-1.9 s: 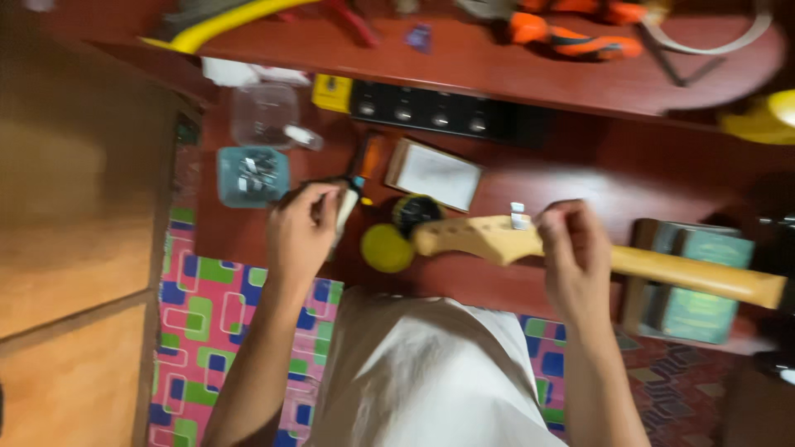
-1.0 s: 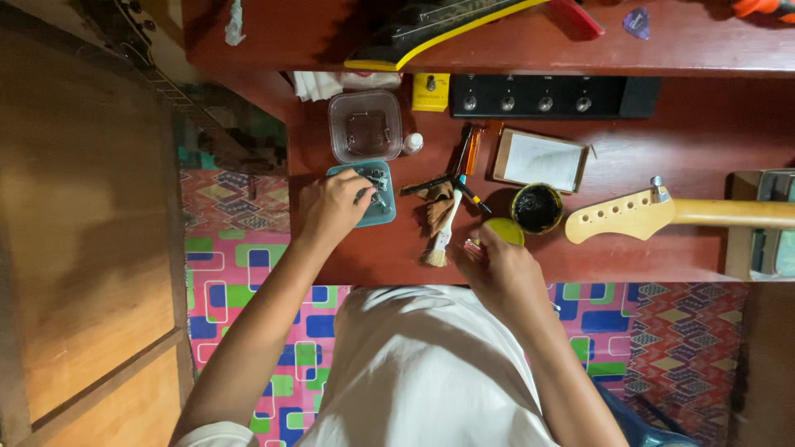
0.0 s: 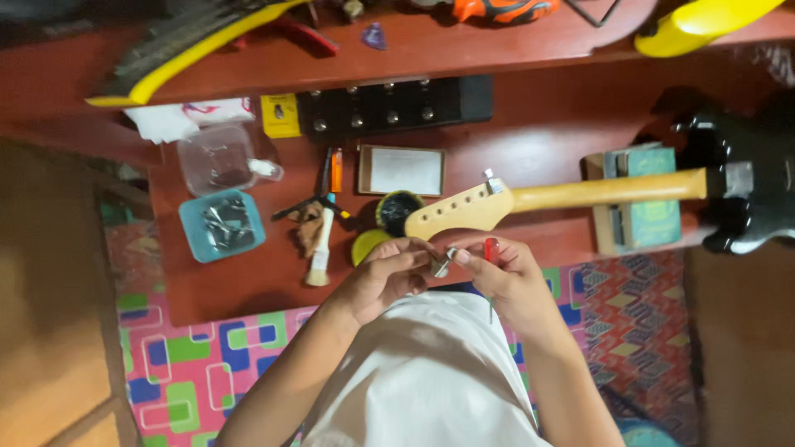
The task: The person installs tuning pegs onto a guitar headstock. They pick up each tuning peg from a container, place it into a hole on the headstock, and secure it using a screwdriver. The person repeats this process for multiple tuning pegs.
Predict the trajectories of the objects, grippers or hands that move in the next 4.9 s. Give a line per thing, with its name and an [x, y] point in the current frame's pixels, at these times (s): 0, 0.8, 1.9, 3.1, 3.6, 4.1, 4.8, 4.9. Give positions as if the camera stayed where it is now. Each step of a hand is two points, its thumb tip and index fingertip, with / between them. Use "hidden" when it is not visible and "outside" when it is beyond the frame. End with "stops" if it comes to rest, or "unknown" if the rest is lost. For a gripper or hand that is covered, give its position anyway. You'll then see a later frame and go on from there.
small red-handled screwdriver: [491, 262] [514, 157] [490, 162] [523, 142] [582, 159] [599, 162] stops
chrome tuning peg: [443, 261] [482, 186] [481, 194] [478, 190] stops
left hand: [421, 256]/[434, 251] [497, 195]/[479, 192] [491, 204]/[480, 202] [493, 201]/[481, 199] [483, 202]/[472, 192] stops
right hand: [458, 257]/[454, 246] [492, 176]/[489, 177] [483, 181]/[486, 179] [506, 162]/[508, 164] [558, 165]/[559, 177] [573, 168]/[586, 184] [568, 169]/[574, 182] [567, 169]/[571, 183]

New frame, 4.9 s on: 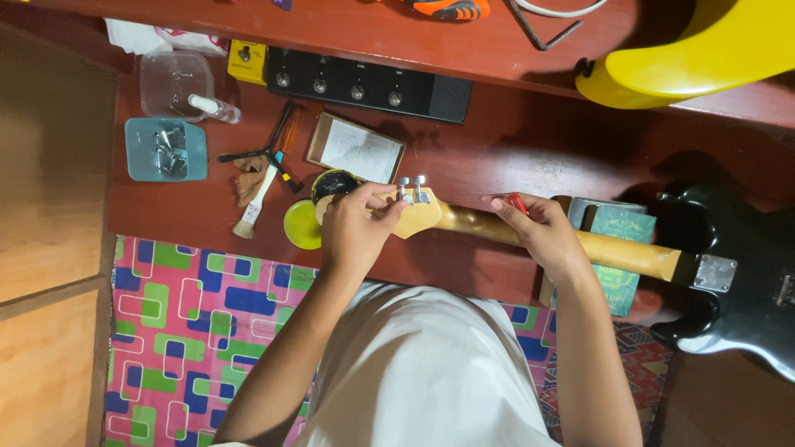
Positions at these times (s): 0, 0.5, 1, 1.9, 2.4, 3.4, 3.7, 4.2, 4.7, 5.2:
small red-handled screwdriver: [518, 205] [514, 204] [513, 210] [326, 237] [64, 166] [88, 162] [87, 155] [49, 148] [205, 197] [371, 228]
tiny metal screw: hidden hidden hidden hidden hidden hidden hidden hidden [171, 238] [366, 279]
left hand: [402, 205]/[394, 191] [404, 208]/[395, 194] [405, 208]/[396, 194] [282, 278]/[304, 252] [51, 187]/[81, 190] [85, 185]/[107, 184] [83, 177]/[105, 179] [48, 174]/[74, 176] [209, 232]/[223, 231] [380, 269]/[388, 270]
right hand: [488, 200]/[488, 215] [483, 198]/[481, 212] [479, 203]/[476, 216] [309, 222]/[294, 217] [140, 171]/[149, 162] [206, 152]/[201, 157] [202, 150]/[203, 157] [76, 161]/[92, 150] [181, 245]/[170, 243] [377, 287]/[375, 288]

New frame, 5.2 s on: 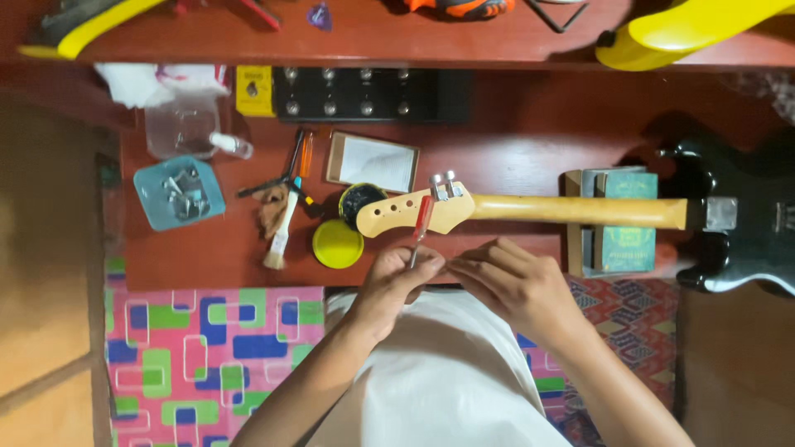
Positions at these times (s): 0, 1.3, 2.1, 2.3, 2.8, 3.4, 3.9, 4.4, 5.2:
small red-handled screwdriver: [421, 223] [427, 180] [444, 179] [443, 178] [446, 182] [458, 187] [466, 188] [538, 181] [531, 179]
left hand: [441, 260]/[445, 261] [424, 195]/[424, 203] [428, 195]/[429, 198] [427, 194]/[427, 198] [428, 195]/[429, 196] [435, 196]/[438, 197] [430, 204]/[438, 200] [436, 201]/[445, 194] [437, 200]/[442, 187]
right hand: [459, 269]/[457, 270] [452, 207]/[451, 201] [451, 207]/[449, 200] [451, 208]/[450, 202] [442, 203]/[449, 202] [448, 212]/[450, 206] [456, 188]/[457, 195] [550, 170]/[534, 170] [542, 173]/[536, 172]

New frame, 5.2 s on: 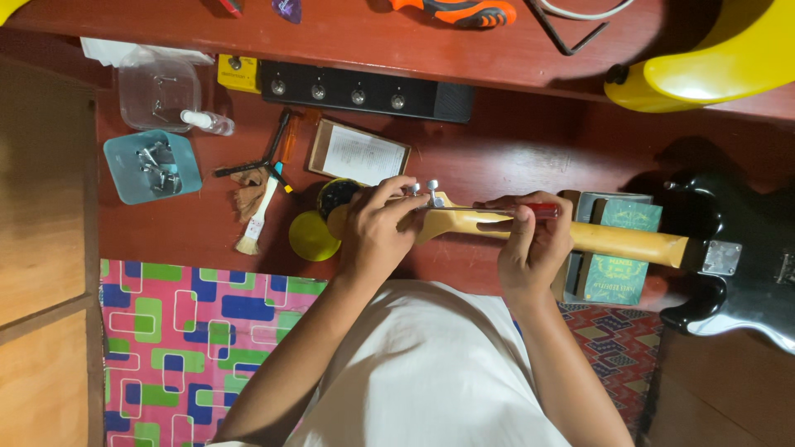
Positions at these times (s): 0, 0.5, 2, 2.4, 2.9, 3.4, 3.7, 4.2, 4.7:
small red-handled screwdriver: [522, 211] [488, 209] [474, 223] [473, 217] [464, 231] [461, 226] [469, 224] [474, 222] [467, 217]
left hand: [421, 213]/[428, 201] [423, 211]/[429, 201] [477, 233]/[487, 215] [410, 214]/[428, 196] [415, 215]/[424, 206] [417, 216]/[422, 205] [415, 214]/[424, 202] [478, 232]/[487, 215] [468, 232]/[479, 223]
right hand: [533, 208]/[529, 202] [470, 204]/[486, 204] [459, 228]/[460, 211] [466, 224]/[474, 179] [459, 235]/[494, 245] [457, 230]/[455, 223] [466, 237]/[476, 224] [469, 216]/[483, 217] [469, 223]/[467, 212]

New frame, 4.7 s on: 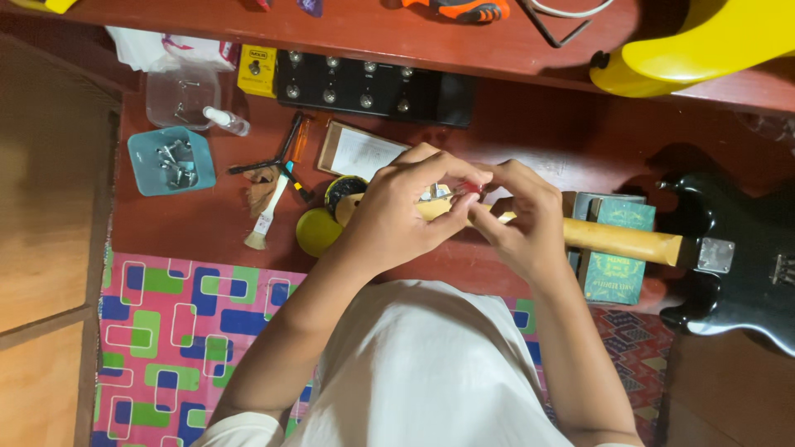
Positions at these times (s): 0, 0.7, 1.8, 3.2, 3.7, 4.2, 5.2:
small red-handled screwdriver: [470, 187] [471, 188] [465, 187] [468, 190] [471, 181] [349, 174] [165, 289]
left hand: [470, 195]/[481, 184] [480, 194]/[491, 164] [463, 191]/[482, 179] [486, 199]/[491, 179] [483, 192]/[497, 158] [354, 185]/[362, 141] [173, 300]/[183, 273]
right hand: [471, 199]/[469, 189] [464, 190]/[480, 189] [461, 194]/[473, 199] [464, 197]/[486, 200] [463, 188]/[474, 183] [439, 193]/[446, 190] [227, 290]/[239, 275]

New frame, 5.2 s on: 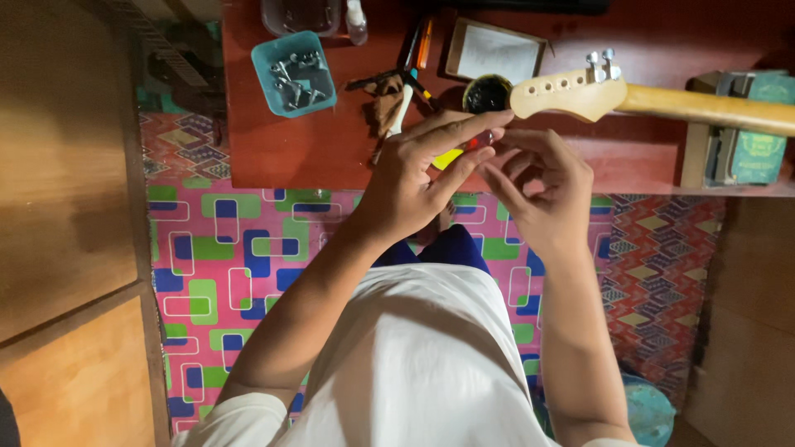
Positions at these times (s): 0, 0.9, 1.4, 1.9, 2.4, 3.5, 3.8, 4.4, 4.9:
small red-handled screwdriver: [478, 142] hidden hidden [382, 265] [448, 341] [400, 160] [391, 146] [290, 143] [274, 139]
tiny metal screw: hidden hidden hidden hidden [478, 296] [452, 146] [444, 138] hidden hidden
left hand: [490, 152]/[509, 116] [392, 257]/[387, 257] [380, 258]/[382, 260] [386, 263]/[390, 259] [483, 318]/[478, 310] [445, 151]/[438, 153] [438, 139]/[439, 147] [306, 122]/[310, 121] [293, 121]/[295, 119]
right hand: [477, 164]/[495, 144] [422, 208]/[425, 206] [407, 191]/[412, 193] [386, 222]/[380, 222] [488, 298]/[484, 293] [457, 153]/[460, 144] [450, 146]/[451, 138] [326, 14]/outside outside

